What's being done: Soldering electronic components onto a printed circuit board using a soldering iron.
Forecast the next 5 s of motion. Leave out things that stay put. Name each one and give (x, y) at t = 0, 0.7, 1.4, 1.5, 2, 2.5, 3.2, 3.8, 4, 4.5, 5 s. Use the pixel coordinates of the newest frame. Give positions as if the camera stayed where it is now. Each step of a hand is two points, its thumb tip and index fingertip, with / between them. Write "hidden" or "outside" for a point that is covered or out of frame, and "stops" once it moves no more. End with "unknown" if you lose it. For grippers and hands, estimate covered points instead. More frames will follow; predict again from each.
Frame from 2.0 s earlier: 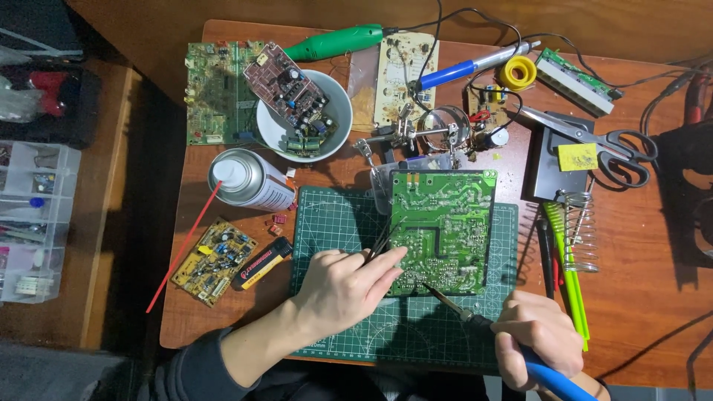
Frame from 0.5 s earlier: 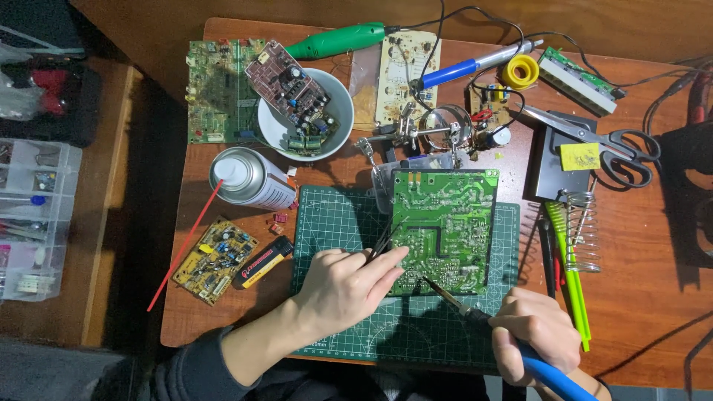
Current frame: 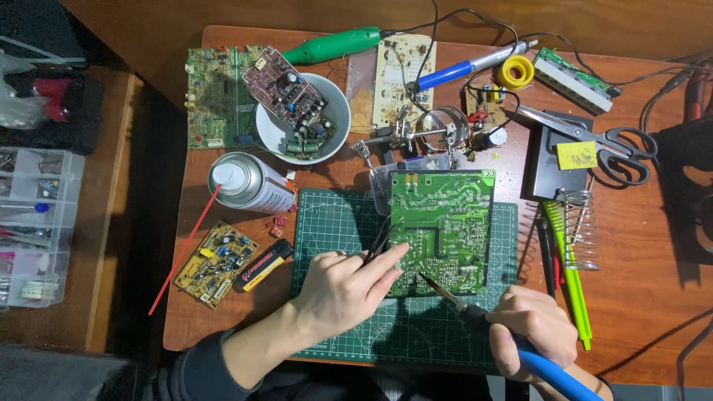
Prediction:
blue-handled soldering iron: (481, 319) (505, 313) (486, 314) (485, 313) (485, 314) (489, 313) (489, 315) (479, 320) (475, 322) (476, 323) (489, 323)
right hand: (494, 321)/(487, 328) (487, 313)/(504, 307) (484, 309)/(497, 326) (483, 308)/(496, 324) (485, 310)/(498, 327) (489, 309)/(501, 324) (489, 312)/(502, 327) (478, 319)/(485, 331) (473, 317)/(481, 329) (474, 319)/(483, 335) (492, 322)/(497, 335)

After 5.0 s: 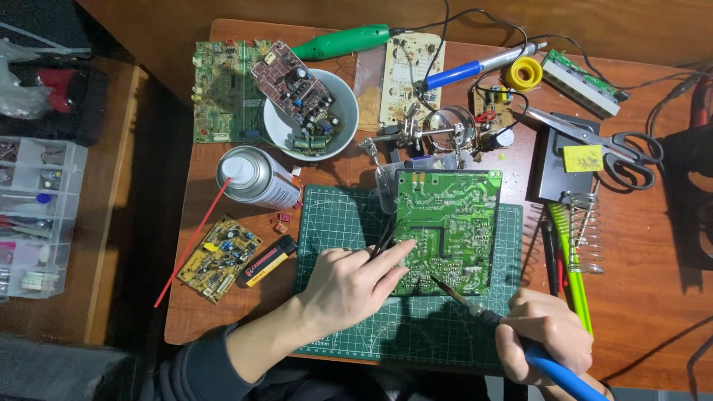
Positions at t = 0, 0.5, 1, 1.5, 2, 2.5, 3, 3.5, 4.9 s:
blue-handled soldering iron: (496, 323) (489, 322) (487, 321) (491, 322) (486, 321) (481, 322) stops
right hand: (499, 322)/(504, 336) (490, 319)/(497, 333) (491, 318)/(495, 333) (493, 319)/(501, 336) (488, 320)/(492, 332) (483, 320)/(487, 329) (475, 320)/(483, 333) stops

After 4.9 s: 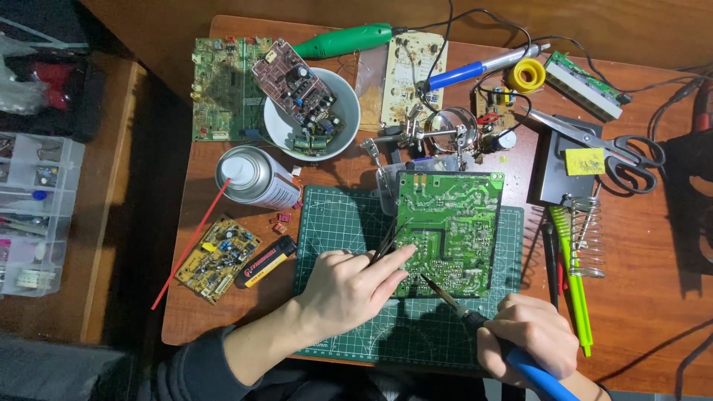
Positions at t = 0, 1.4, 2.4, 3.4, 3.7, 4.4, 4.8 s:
right hand: (479, 327)/(486, 335) (480, 317)/(488, 329) (491, 313)/(500, 332) (478, 319)/(488, 329) (483, 318)/(490, 329) stops

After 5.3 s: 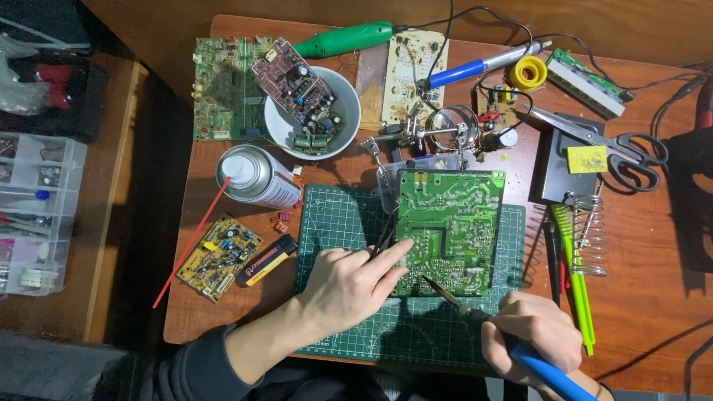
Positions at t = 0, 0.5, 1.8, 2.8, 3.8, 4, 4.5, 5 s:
right hand: (484, 319)/(492, 331) (485, 323)/(494, 332) (478, 322)/(484, 331) (472, 326)/(482, 333) stops

